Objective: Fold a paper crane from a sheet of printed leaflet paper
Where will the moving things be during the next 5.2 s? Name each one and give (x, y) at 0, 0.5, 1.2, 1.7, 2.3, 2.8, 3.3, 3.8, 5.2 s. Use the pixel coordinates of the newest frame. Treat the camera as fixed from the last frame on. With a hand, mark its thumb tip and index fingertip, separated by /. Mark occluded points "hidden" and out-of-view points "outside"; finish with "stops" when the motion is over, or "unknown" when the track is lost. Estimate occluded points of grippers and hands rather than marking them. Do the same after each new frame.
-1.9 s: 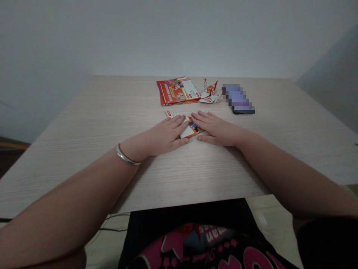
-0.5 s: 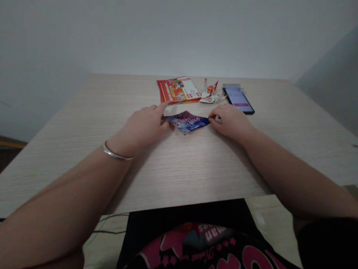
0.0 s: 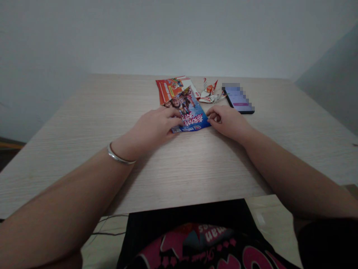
colorful folded leaflet sheet: (188, 113) (185, 114) (185, 117) (184, 120) (185, 116) stops
left hand: (178, 130)/(181, 125) (179, 131)/(178, 133) (180, 130)/(179, 132) (186, 135)/(190, 132) (179, 130)/(176, 134) (177, 125)/(180, 117) (185, 138)/(190, 131) (186, 142)/(190, 130) (182, 133)/(177, 138)
right hand: (210, 121)/(205, 119) (202, 130)/(195, 123) (202, 130)/(199, 131) (200, 132)/(192, 131) (201, 130)/(199, 132) (195, 126)/(199, 130) (195, 125)/(198, 128) (196, 128)/(194, 125) (197, 125)/(195, 123)

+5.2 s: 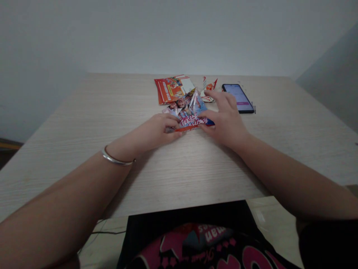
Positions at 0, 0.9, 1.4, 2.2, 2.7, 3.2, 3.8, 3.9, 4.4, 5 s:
colorful folded leaflet sheet: (188, 113) (184, 120) (183, 120) (181, 117) stops
left hand: (184, 132)/(179, 137) (174, 125)/(172, 125) (172, 123)/(168, 124) (181, 139)/(183, 130) (186, 141)/(186, 130) (188, 143)/(189, 130) (189, 142)/(191, 129) (189, 142)/(192, 129) (188, 142)/(191, 128) (179, 129)/(179, 132)
right hand: (199, 124)/(198, 122) (193, 126)/(198, 131) (192, 127)/(197, 131) (192, 123)/(197, 127) (197, 117)/(199, 114) (196, 113)/(201, 102) (197, 115)/(196, 108) (197, 116)/(197, 109) (197, 122)/(199, 126) (201, 129)/(199, 131)

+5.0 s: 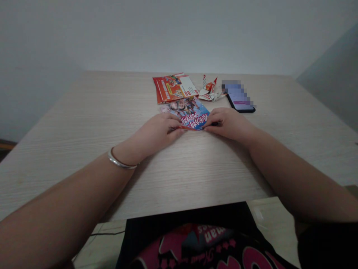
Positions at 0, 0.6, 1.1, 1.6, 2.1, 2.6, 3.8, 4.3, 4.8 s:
left hand: (183, 129)/(182, 132) (177, 124)/(176, 123) (184, 136)/(189, 130) (187, 138)/(190, 129) (188, 138)/(190, 129) (189, 142)/(187, 132) (191, 141)/(192, 130) (195, 142)/(198, 128) (197, 143)/(199, 128)
right hand: (205, 129)/(203, 131) (196, 124)/(200, 127) (197, 123)/(200, 125) (198, 122)/(200, 125) (197, 122)/(200, 125) (199, 113)/(201, 97) (205, 125)/(203, 126) (204, 126)/(210, 129) (208, 127)/(213, 130)

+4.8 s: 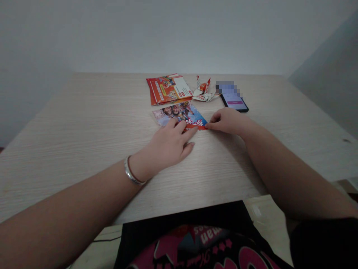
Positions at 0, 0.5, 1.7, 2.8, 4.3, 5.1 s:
colorful folded leaflet sheet: (181, 115) (181, 116) (178, 123) (178, 121) (175, 121) (175, 121)
left hand: (194, 143)/(196, 128) (178, 127)/(176, 112) (171, 129)/(168, 131) (178, 136)/(179, 135) (188, 145)/(193, 132) (187, 144)/(193, 132)
right hand: (204, 126)/(209, 130) (200, 128)/(198, 129) (193, 128)/(199, 132) (194, 128)/(200, 131) (202, 127)/(207, 129) (204, 125)/(200, 127)

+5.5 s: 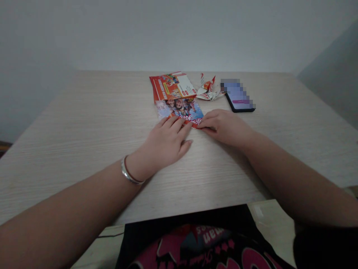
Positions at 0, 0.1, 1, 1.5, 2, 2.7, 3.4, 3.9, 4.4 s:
colorful folded leaflet sheet: (181, 113) (181, 113) (181, 113) (180, 113) (182, 113) (184, 113) (184, 116) (186, 115) (188, 116)
left hand: (191, 140)/(191, 124) (190, 140)/(189, 124) (189, 142)/(191, 125) (189, 142)/(192, 126) (186, 139)/(186, 128) (170, 122)/(166, 123) (185, 124)/(178, 124) (193, 123)/(188, 128) (185, 118)/(186, 122)
right hand: (201, 128)/(196, 132) (201, 128)/(197, 132) (203, 129)/(198, 132) (203, 129)/(199, 132) (205, 129)/(201, 133) (207, 130)/(203, 133) (202, 126)/(199, 127) (197, 126)/(195, 126) (206, 123)/(203, 123)

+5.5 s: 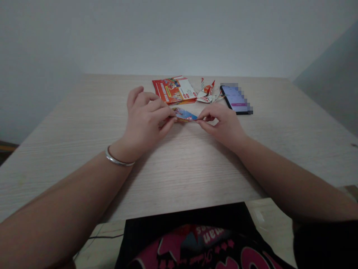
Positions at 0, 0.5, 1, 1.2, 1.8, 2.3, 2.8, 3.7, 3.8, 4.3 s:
colorful folded leaflet sheet: (181, 115) (181, 116) (182, 117) (183, 118) (186, 118) (185, 117) (188, 120) (188, 117) (187, 116) (190, 120)
left hand: (175, 117)/(174, 120) (185, 124)/(180, 127) (181, 124)/(175, 125) (179, 123)/(172, 124) (182, 126)/(180, 125) (184, 128)/(179, 132) (178, 125)/(174, 130) (183, 129)/(183, 124) (185, 133)/(185, 127) (185, 134)/(184, 127)
right hand: (199, 120)/(197, 123) (190, 125)/(190, 129) (195, 128)/(195, 132) (199, 130)/(201, 134) (200, 130)/(200, 131) (192, 132)/(192, 135) (203, 133)/(203, 136) (198, 132)/(195, 133) (204, 128)/(194, 129) (204, 127)/(200, 129)

